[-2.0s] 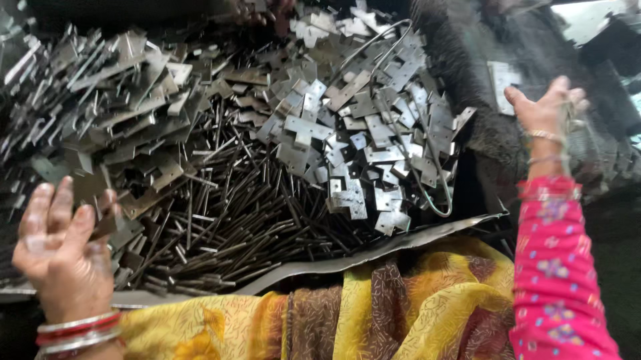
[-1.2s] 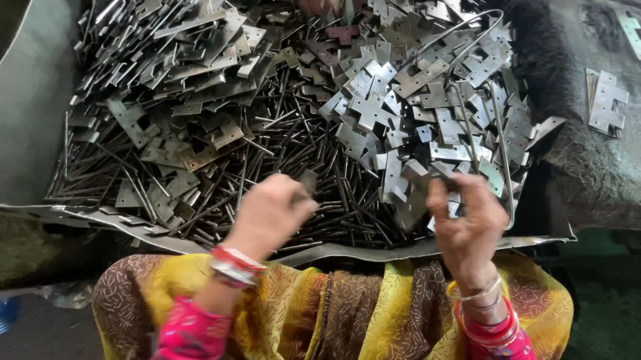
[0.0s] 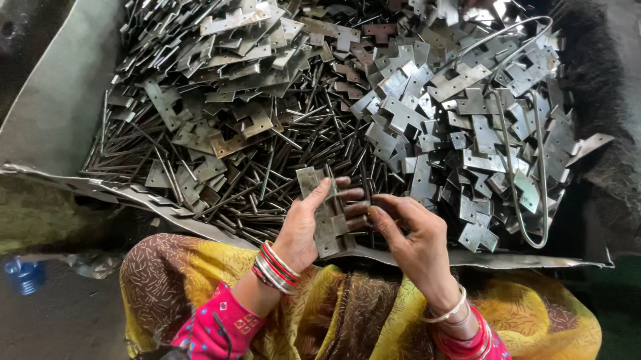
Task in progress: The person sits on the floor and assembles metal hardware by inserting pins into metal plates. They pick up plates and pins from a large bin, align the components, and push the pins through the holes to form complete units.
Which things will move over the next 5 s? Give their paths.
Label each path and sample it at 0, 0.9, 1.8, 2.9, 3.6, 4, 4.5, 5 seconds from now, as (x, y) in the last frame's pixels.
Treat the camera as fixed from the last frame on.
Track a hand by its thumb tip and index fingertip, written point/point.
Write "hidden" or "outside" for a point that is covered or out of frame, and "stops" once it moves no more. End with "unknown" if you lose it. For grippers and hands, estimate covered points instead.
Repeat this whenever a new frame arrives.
bent steel hinge plate: (322, 212) (539, 132) outside hidden hidden hidden hidden hidden
flat notched hinge plate: (367, 195) (542, 136) outside hidden hidden hidden hidden hidden
bent brownish hinge plate: hidden (272, 110) (317, 179) (278, 184) (310, 199) (355, 187) outside outside
flat notched hinge plate: hidden (430, 185) (421, 178) (356, 211) (325, 201) (361, 189) outside outside
steel hinge pin: hidden hidden hidden (296, 184) (329, 179) hidden hidden hidden
bent steel hinge plate: hidden hidden (237, 144) (237, 144) (237, 144) (234, 137) (265, 141) (287, 169)
left hand: (321, 178)/(346, 181) (255, 121)/(248, 123) (298, 183)/(306, 171) (290, 154)/(306, 158) (309, 165)/(343, 167) (263, 152)/(233, 126) (264, 146)/(257, 138) (278, 169)/(290, 140)
right hand: (371, 214)/(371, 195) (554, 165)/(555, 162) (402, 210)/(423, 189) (381, 215)/(384, 204) (347, 217)/(350, 193) (381, 193)/(378, 176) outside (429, 194)/(438, 185)

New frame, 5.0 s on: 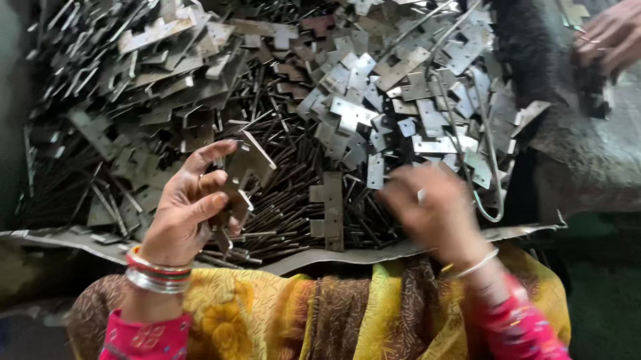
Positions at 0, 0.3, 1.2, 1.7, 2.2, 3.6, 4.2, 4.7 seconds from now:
bent steel hinge plate: (238, 185) (151, 170) (245, 196) (208, 184) (264, 207) (606, 73) (568, 96) hidden
flat notched hinge plate: (329, 210) (325, 213) (346, 187) (346, 184) (269, 207) (608, 75) (570, 98) hidden
steel hinge pin: hidden hidden hidden (210, 173) (282, 195) hidden hidden hidden
bent steel hinge plate: hidden hidden hidden hidden (117, 183) (174, 162) (161, 175) (251, 196)
flat notched hinge plate: hidden hidden hidden hidden hidden (386, 170) (372, 170) (344, 185)
left hand: (218, 192)/(230, 159) (171, 181)/(170, 164) (239, 215)/(231, 204) (223, 173)/(236, 163) (257, 182)/(286, 181) (150, 135)/(163, 133) (138, 151)/(184, 158) (259, 209)/(244, 202)
right hand: (385, 192)/(392, 181) (322, 210)/(345, 203) (356, 202)/(361, 189) (359, 189)/(360, 177) (320, 218)/(321, 193) (603, 87)/(634, 74) (372, 190)/(377, 175) (368, 196)/(371, 188)

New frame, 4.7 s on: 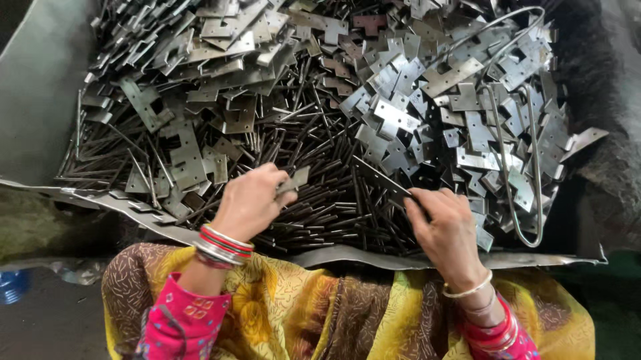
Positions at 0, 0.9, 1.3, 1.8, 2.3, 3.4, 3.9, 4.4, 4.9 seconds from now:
bent steel hinge plate: (288, 182) (309, 194) (306, 199) (313, 196) (331, 163) (396, 173) outside outside outside
flat notched hinge plate: (386, 182) (359, 213) (343, 222) (350, 172) hidden (400, 173) outside outside outside
bent steel hinge plate: hidden hidden hidden hidden hidden (221, 150) (237, 139) (284, 191) (234, 134)
left hand: (295, 196)/(282, 188) (268, 154)/(333, 166) (269, 159)/(320, 171) (318, 163)/(342, 168) (349, 142)/(355, 149) (242, 174)/(229, 145) (216, 106)/(216, 105) (271, 135)/(311, 157) (263, 140)/(259, 150)
right hand: (406, 196)/(410, 188) (349, 229)/(359, 201) (333, 234)/(347, 202) (381, 194)/(377, 185) (317, 175)/(331, 149) (421, 176)/(417, 164) outside (471, 143)/(486, 131) (362, 121)/(383, 111)

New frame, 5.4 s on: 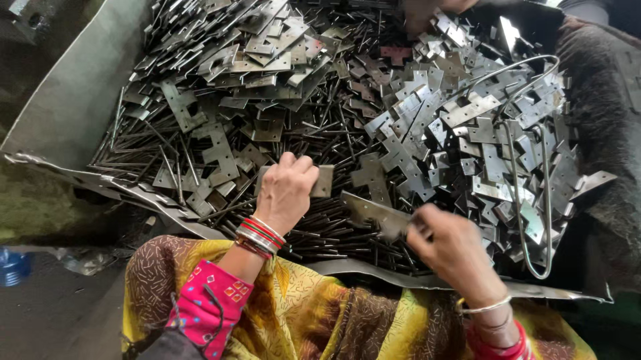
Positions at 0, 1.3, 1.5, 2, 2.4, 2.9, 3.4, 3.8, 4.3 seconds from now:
bent steel hinge plate: (306, 181) (352, 208) (359, 213) (378, 218) outside outside hidden hidden hidden
flat notched hinge plate: (379, 215) (358, 206) (366, 211) (383, 219) outside outside hidden hidden hidden
bent steel hinge plate: (217, 152) (217, 152) (217, 152) (206, 140) (233, 134) (242, 126) (206, 113) (258, 138) (247, 129)
flat notched hinge plate: (372, 178) (372, 178) (372, 178) (372, 178) (372, 178) (372, 178) (367, 180) (363, 166) (370, 163)
left hand: (305, 181)/(309, 177) (337, 166)/(366, 183) (315, 166)/(304, 174) (235, 153)/(217, 153) (218, 136)/(212, 136) (225, 117)/(239, 115) (235, 129)/(227, 131) (267, 158)/(257, 144) (283, 128)/(277, 118)
right hand: (409, 224)/(414, 224) (365, 227)/(367, 204) (377, 225)/(372, 211) (394, 225)/(390, 212) outside (576, 186)/(588, 186) (365, 186)/(390, 184) (362, 180)/(382, 161) (361, 158)/(387, 152)

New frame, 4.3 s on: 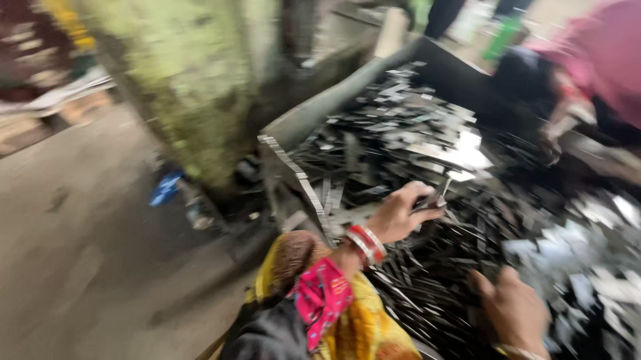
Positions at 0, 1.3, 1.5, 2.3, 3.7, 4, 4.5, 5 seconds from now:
bent steel hinge plate: (429, 200) (471, 299) (571, 325) outside hidden hidden hidden hidden
flat notched hinge plate: (486, 285) (477, 301) (580, 326) outside hidden hidden hidden hidden
bent steel hinge plate: hidden hidden (376, 196) (500, 243) (453, 259) (427, 215) (480, 288) (572, 335)
flat notched hinge plate: hidden hidden hidden hidden (527, 333) (536, 329) (485, 291) (576, 339)
left hand: (439, 213)/(437, 204) (464, 254)/(459, 255) (384, 213)/(378, 210) (462, 232)/(460, 229) (423, 261)/(415, 254) (422, 210)/(421, 214) (447, 248)/(467, 274) (445, 239)/(441, 226)
right hand: (478, 276)/(506, 288) (481, 316)/(480, 300) (579, 350)/(583, 334) outside (513, 356)/(523, 350) (524, 349)/(532, 341) (477, 303)/(486, 292) outside/(584, 359)

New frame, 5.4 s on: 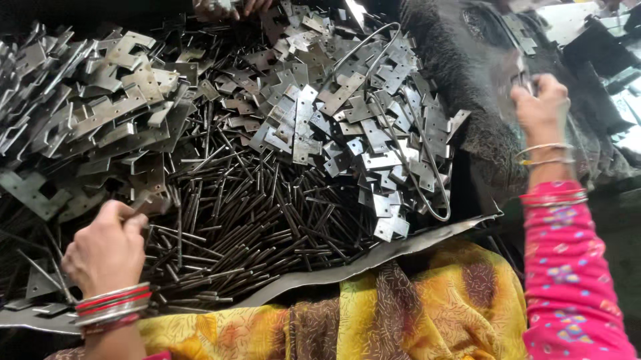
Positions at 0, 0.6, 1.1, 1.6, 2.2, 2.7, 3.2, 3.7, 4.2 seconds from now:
bent steel hinge plate: (523, 80) (488, 96) hidden hidden hidden hidden hidden hidden hidden
flat notched hinge plate: (525, 82) (492, 97) hidden hidden hidden hidden hidden hidden hidden
rusty bent hinge plate: (145, 207) outside (119, 238) (106, 240) (208, 250) (247, 238) (309, 195) (512, 85) (499, 98)
flat notched hinge plate: hidden (327, 163) (305, 178) (279, 192) (214, 250) (252, 235) (314, 194) (516, 85) (502, 99)
steel hinge pin: hidden hidden hidden (147, 222) (248, 243) hidden hidden hidden hidden
bent steel hinge plate: (22, 301) (22, 301) (22, 301) (22, 301) (22, 301) (3, 305) (97, 295) (93, 268) (120, 256)
left hand: (140, 214)/(123, 214) outside/(15, 212) (149, 244)/(132, 248) (131, 208)/(153, 203) (224, 216)/(246, 203) (115, 251)/(104, 248) (104, 256)/(94, 237) (122, 286)/(96, 246) (122, 254)/(101, 247)
right hand: (515, 96)/(527, 83) (329, 188)/(337, 174) (322, 185)/(327, 181) (305, 180)/(309, 174) (263, 219)/(259, 200) (280, 230)/(274, 218) (333, 196)/(327, 182) (527, 81)/(535, 76) (350, 191)/(358, 176)

